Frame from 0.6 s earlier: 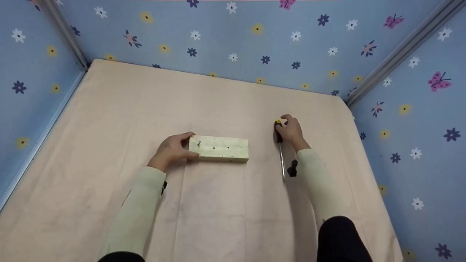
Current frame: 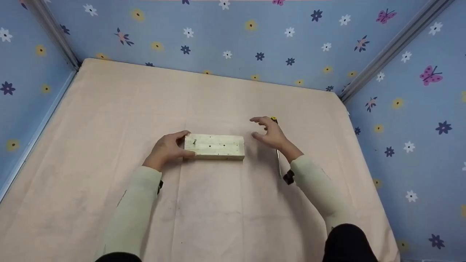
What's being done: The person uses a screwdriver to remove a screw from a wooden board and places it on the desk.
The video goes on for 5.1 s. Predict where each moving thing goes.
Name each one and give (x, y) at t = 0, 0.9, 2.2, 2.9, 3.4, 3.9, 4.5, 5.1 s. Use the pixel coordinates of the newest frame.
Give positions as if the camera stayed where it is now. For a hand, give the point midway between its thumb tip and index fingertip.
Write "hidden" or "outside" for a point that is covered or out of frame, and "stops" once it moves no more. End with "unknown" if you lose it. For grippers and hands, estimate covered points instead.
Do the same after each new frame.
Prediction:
right hand: (246, 123) (233, 142) stops

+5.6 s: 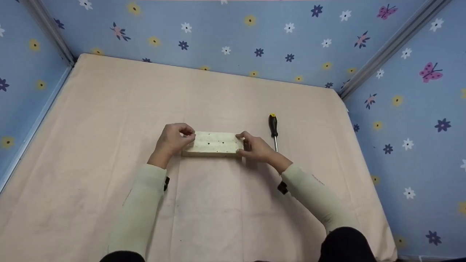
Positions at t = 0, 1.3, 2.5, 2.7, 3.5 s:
small dark metal screw: (194, 135) (173, 126) hidden hidden hidden
left hand: (189, 132) (167, 124) (164, 129) stops

